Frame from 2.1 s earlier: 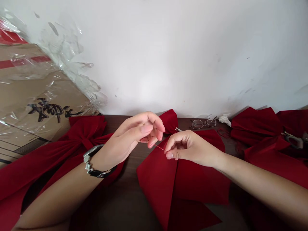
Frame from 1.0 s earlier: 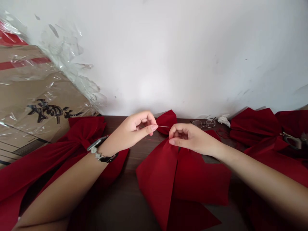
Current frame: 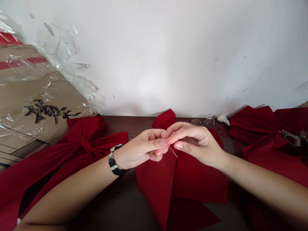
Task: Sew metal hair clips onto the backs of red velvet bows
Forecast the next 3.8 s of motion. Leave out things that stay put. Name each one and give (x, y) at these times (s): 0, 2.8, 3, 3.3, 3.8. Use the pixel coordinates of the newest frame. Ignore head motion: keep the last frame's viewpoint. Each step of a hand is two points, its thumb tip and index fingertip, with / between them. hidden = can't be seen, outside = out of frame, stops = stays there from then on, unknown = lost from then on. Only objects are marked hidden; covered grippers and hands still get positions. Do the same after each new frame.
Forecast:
red velvet bow with metal hair clip: (173, 171) (175, 169) (174, 168) (172, 166) (176, 165)
left hand: (173, 142)/(166, 147) (164, 146)/(166, 148) (161, 139)/(164, 142) (159, 133)/(160, 138) (163, 132)/(162, 136)

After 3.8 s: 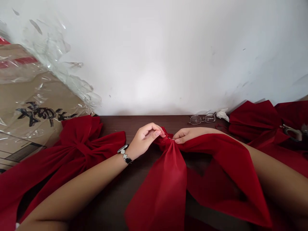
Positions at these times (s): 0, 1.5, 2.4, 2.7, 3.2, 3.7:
red velvet bow with metal hair clip: (175, 164) (169, 176) (175, 168) (177, 170) stops
left hand: (161, 131)/(160, 135) (167, 134)/(164, 139) (167, 135)/(166, 141) (170, 141)/(172, 143) stops
right hand: (174, 143)/(175, 150) (169, 162)/(169, 153) (166, 139)/(169, 141) (170, 133)/(173, 136) (181, 138)/(184, 143) (183, 144)/(183, 147)

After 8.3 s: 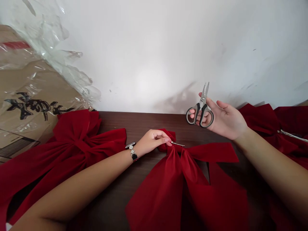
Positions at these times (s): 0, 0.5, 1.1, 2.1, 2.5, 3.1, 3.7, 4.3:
red velvet bow with metal hair clip: (178, 169) (177, 170) (176, 167) (175, 167) (175, 166) (175, 167) (175, 167) (172, 162)
black-handled scissors: hidden (190, 128) (189, 138) (182, 137) (188, 128) (224, 135) (214, 141) (207, 136)
left hand: (171, 139)/(171, 143) (170, 138)/(170, 142) (164, 131)/(165, 135) (165, 132)/(165, 136) (165, 132)/(165, 136) (165, 132)/(165, 135) (165, 132)/(165, 135) (164, 127)/(163, 130)

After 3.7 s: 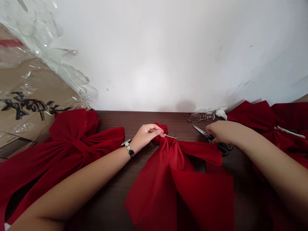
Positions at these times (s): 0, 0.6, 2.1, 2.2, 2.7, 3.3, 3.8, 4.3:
red velvet bow with metal hair clip: (173, 164) (171, 159) stops
right hand: (216, 142)/(213, 136) (162, 127)/(161, 127) (163, 123)/(164, 125) (162, 124)/(164, 125) stops

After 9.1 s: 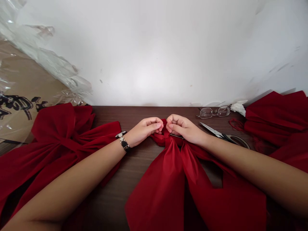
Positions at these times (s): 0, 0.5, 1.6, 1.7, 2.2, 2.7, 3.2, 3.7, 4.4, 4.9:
left hand: (164, 125)/(162, 128) (167, 123)/(165, 127) (168, 127)/(169, 129) (168, 126)/(168, 130) (168, 126)/(167, 129) (166, 125)/(166, 130) (167, 125)/(167, 130) (167, 125)/(167, 132) (167, 125)/(167, 130) (163, 122)/(164, 124)

